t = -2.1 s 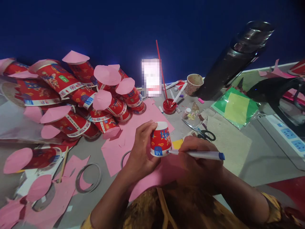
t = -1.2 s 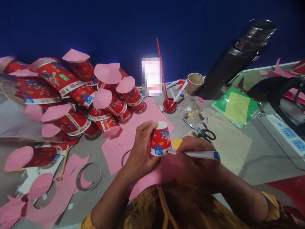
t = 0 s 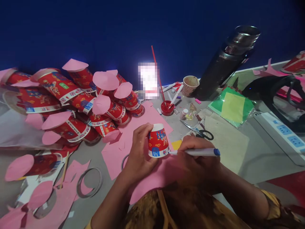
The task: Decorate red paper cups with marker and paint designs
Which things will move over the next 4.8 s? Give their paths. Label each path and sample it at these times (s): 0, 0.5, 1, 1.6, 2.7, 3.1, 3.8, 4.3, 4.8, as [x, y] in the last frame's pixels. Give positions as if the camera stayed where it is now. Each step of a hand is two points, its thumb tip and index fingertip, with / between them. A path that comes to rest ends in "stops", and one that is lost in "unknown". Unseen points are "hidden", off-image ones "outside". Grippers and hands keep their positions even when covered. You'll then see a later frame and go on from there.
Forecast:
red patterned paper cup: [158, 141] [160, 142] [161, 143] [159, 143] [159, 144] [159, 145] [159, 147] stops
white marker with blue end: [195, 152] [194, 154] [191, 152] [197, 154] [196, 155] [194, 155] [194, 159] [193, 159] [192, 158]
left hand: [156, 150]/[154, 127] [156, 152]/[155, 126] [158, 152]/[158, 129] [156, 152]/[154, 127] [159, 153]/[155, 128] [160, 153]/[155, 128] [164, 154]/[157, 131] stops
right hand: [180, 150]/[181, 158] [179, 153]/[181, 161] [178, 151]/[181, 160] [181, 153]/[182, 162] [180, 154]/[182, 163] [180, 153]/[181, 162] [178, 158]/[180, 165] stops

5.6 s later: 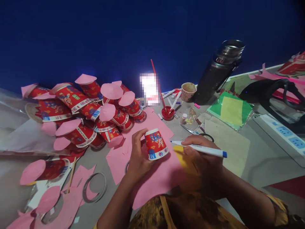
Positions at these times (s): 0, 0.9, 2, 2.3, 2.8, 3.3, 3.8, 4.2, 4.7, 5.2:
red patterned paper cup: [156, 144] [155, 143] [152, 135] [147, 130] [150, 132] [158, 137] [158, 142] [160, 139] [158, 142] [147, 131]
white marker with blue end: [199, 148] [180, 140] [178, 134] [175, 134] [173, 137] [172, 131] [171, 133] [172, 132] [168, 134] [169, 140]
left hand: [163, 152]/[147, 130] [164, 157]/[146, 131] [150, 144]/[147, 122] [152, 138]/[137, 122] [157, 141]/[142, 124] [164, 151]/[150, 128] [158, 154]/[149, 126] [160, 154]/[151, 126] [155, 151]/[152, 127] [151, 141]/[136, 123]
right hand: [184, 146]/[181, 147] [166, 157]/[168, 135] [165, 153]/[168, 124] [167, 134]/[161, 130] [166, 139]/[164, 135] [163, 154]/[163, 125] [162, 158]/[160, 127] [163, 158]/[162, 125] [161, 160]/[158, 128] [165, 145]/[159, 136]

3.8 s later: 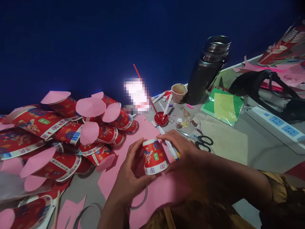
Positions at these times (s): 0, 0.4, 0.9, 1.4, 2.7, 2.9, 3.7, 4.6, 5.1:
red patterned paper cup: [155, 156] [157, 153] [156, 156] [142, 146] [140, 145] stops
white marker with blue end: [168, 144] [169, 143] [165, 145] [168, 150] [162, 153] stops
long red paintbrush: [147, 92] [147, 92] [147, 92] [147, 92] [147, 92] [147, 92] [158, 91] [193, 126] [193, 127]
left hand: [157, 173]/[143, 139] [160, 174]/[146, 138] [154, 167]/[146, 140] [147, 156]/[128, 138] [146, 151]/[127, 137] [144, 150]/[127, 137] [141, 151]/[126, 137] [145, 158]/[128, 138] [146, 158]/[128, 138]
right hand: [162, 176]/[156, 138] [164, 176]/[157, 135] [162, 177]/[154, 139] [164, 155]/[156, 147] unknown

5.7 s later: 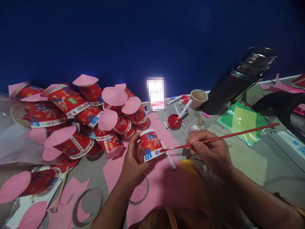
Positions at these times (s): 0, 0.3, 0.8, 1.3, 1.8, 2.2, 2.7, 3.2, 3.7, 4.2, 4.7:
red patterned paper cup: [151, 145] [152, 145] [152, 146] [152, 147] [152, 148] [153, 148] [153, 149] [153, 149] [153, 151] stops
long red paintbrush: [219, 138] [220, 138] [221, 138] [220, 137] [220, 138] [222, 138] [221, 139] [223, 140] [222, 145] [219, 142] [218, 142]
left hand: [158, 157]/[142, 133] [158, 158]/[143, 133] [161, 158]/[144, 134] [160, 159]/[144, 134] [160, 160]/[144, 134] [160, 160]/[143, 135] [161, 161]/[144, 135] [164, 162]/[145, 136] [164, 163]/[147, 136] stops
right hand: [192, 141]/[191, 147] [192, 139]/[192, 144] [192, 140]/[193, 147] [193, 141]/[192, 148] [191, 142]/[192, 148] [193, 142]/[192, 148] [191, 143]/[192, 150] [194, 143]/[193, 150] [189, 149]/[191, 156] [187, 149]/[188, 156] [186, 148]/[189, 156]

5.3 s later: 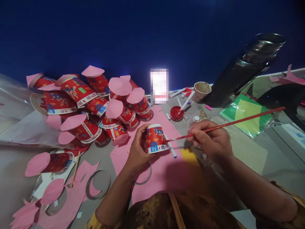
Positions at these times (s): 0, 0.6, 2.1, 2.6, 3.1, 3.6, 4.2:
red patterned paper cup: [156, 139] [164, 143] [153, 139] [154, 140] stops
long red paintbrush: [222, 126] [182, 135] [231, 133] [231, 134] [232, 133] [233, 132] [235, 133]
left hand: [167, 151]/[151, 126] [175, 164]/[155, 129] [155, 152]/[150, 125] [157, 154]/[152, 126] stops
right hand: [194, 129]/[192, 136] [171, 170]/[168, 124] [191, 139]/[187, 143] [189, 140]/[186, 144] [188, 140]/[186, 145] [189, 139]/[186, 147] [191, 139]/[187, 147]

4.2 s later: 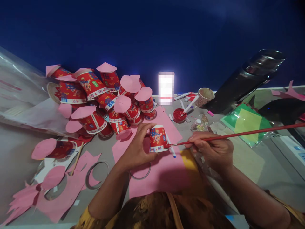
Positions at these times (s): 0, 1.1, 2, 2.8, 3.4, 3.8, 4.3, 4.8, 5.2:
red patterned paper cup: [158, 139] [159, 135] [160, 136] [161, 136] [160, 135] [158, 132] [159, 133] stops
long red paintbrush: [234, 135] [240, 131] [240, 130] [249, 129] [247, 127] [247, 136] [247, 146] [247, 143] [248, 142]
left hand: [159, 152]/[157, 125] [157, 148]/[154, 122] [157, 149]/[154, 122] [158, 149]/[154, 123] [158, 148]/[152, 119] [159, 143]/[150, 120] [160, 146]/[151, 122] stops
right hand: [192, 139]/[188, 146] [197, 134]/[194, 141] [196, 136]/[193, 142] [201, 133]/[197, 142] [209, 130]/[200, 136] [207, 134]/[199, 136] [204, 142]/[198, 147] stops

